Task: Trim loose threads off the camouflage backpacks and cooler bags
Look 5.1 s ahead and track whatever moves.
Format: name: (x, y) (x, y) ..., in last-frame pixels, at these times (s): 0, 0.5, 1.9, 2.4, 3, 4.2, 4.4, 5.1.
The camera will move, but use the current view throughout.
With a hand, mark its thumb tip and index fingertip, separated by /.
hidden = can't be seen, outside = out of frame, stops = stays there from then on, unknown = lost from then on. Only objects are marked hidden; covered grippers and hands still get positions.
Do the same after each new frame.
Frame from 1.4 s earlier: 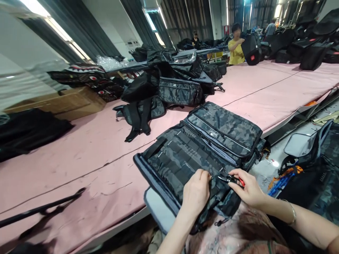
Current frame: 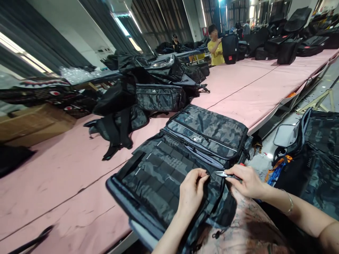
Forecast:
camouflage backpack: (183, 169) (182, 172) (169, 164) (170, 164) (170, 164) (175, 162) (176, 162) (172, 164)
red-handled thread snips: (227, 174) (225, 174) (187, 203) (187, 203) (188, 203) (184, 198) (177, 207) (213, 173)
left hand: (205, 176)/(206, 179) (199, 176)/(201, 181) (154, 220)/(157, 226) (160, 217)/(162, 223) (160, 217)/(162, 222) (154, 223)/(154, 217) (155, 223)/(155, 217) (158, 220)/(151, 216)
right hand: (228, 179)/(225, 175) (223, 178)/(221, 176) (190, 212)/(184, 201) (190, 210)/(183, 201) (190, 210)/(185, 201) (176, 207)/(176, 198) (173, 218)/(174, 206) (201, 174)/(200, 176)

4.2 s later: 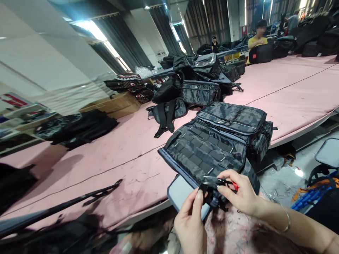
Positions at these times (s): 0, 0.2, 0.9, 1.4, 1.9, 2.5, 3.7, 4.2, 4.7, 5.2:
camouflage backpack: (218, 148) (219, 149) (215, 150) (213, 148) (209, 150) (208, 152) (203, 153) (200, 157) (201, 150) (196, 147)
red-handled thread snips: (226, 183) (220, 188) (252, 168) (245, 163) (230, 175) (224, 188) (221, 182) (259, 150) (258, 148) (250, 147)
left hand: (199, 194)/(197, 190) (200, 195)/(197, 190) (202, 193)/(196, 188) (229, 177)/(230, 169) (195, 185)/(186, 170) (200, 192)/(198, 189) (200, 193)/(200, 193) unknown
right hand: (219, 187)/(218, 180) (217, 196)/(217, 186) (242, 166)/(238, 167) (240, 162)/(236, 164) (226, 175)/(221, 174) (223, 191)/(219, 185) (217, 190)/(214, 185) (251, 154)/(249, 145) (258, 151)/(253, 146) (250, 149)/(245, 145)

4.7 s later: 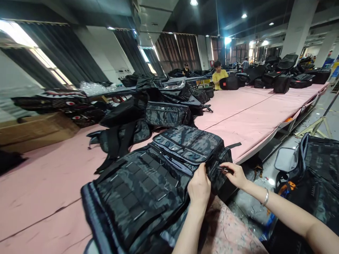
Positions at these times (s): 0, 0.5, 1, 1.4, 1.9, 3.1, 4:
camouflage backpack: (162, 185) (155, 183) (156, 182) (158, 182) (154, 189) (150, 182) (171, 171)
red-handled thread snips: (225, 170) (218, 170) (220, 165) (217, 164) (216, 166) (213, 177) (222, 167)
left hand: (202, 173)/(204, 165) (201, 172)/(200, 171) (199, 171)/(198, 170) (199, 171)/(197, 170) (200, 174)/(200, 175) outside (146, 193)/(138, 183)
right hand: (225, 173)/(220, 169) (218, 172)/(213, 168) (213, 167)/(214, 166) (211, 169)/(211, 168) (211, 169)/(211, 169) (207, 176)/(208, 171) (218, 169)/(214, 163)

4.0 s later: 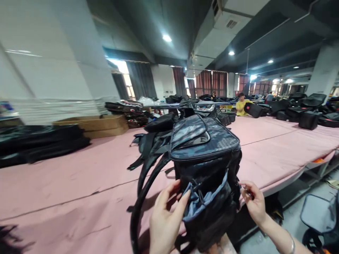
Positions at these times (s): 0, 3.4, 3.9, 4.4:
camouflage backpack: (204, 180) (203, 180) (197, 185) (160, 205)
red-handled thread snips: (247, 191) (241, 184) (248, 189) (229, 206)
right hand: (242, 192)/(239, 185) (236, 180)/(234, 184) (242, 185)/(236, 186) (225, 201)/(221, 207)

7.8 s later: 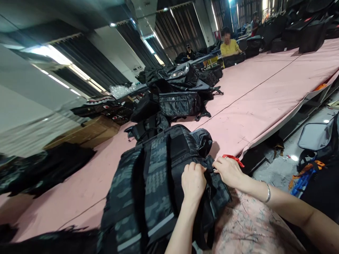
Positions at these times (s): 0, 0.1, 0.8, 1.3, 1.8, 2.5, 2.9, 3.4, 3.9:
camouflage backpack: (165, 189) (166, 190) (163, 192) (158, 197) (156, 206) (159, 199) (139, 211) (141, 209) (154, 210)
red-handled thread snips: (218, 166) (218, 167) (218, 166) (223, 175) (225, 175) (224, 143) (167, 244) (167, 246) (205, 201)
left hand: (203, 168)/(202, 171) (204, 167)/(202, 171) (200, 167)/(202, 172) (211, 210)/(203, 196) (143, 218)/(155, 204) outside outside outside outside
right hand: (215, 170)/(215, 170) (216, 170)/(215, 169) (218, 167)/(217, 166) (215, 180)/(215, 171) (216, 183)/(218, 172) (220, 150)/(223, 142) (174, 245)/(161, 242) (179, 248)/(163, 251) (203, 206)/(197, 196)

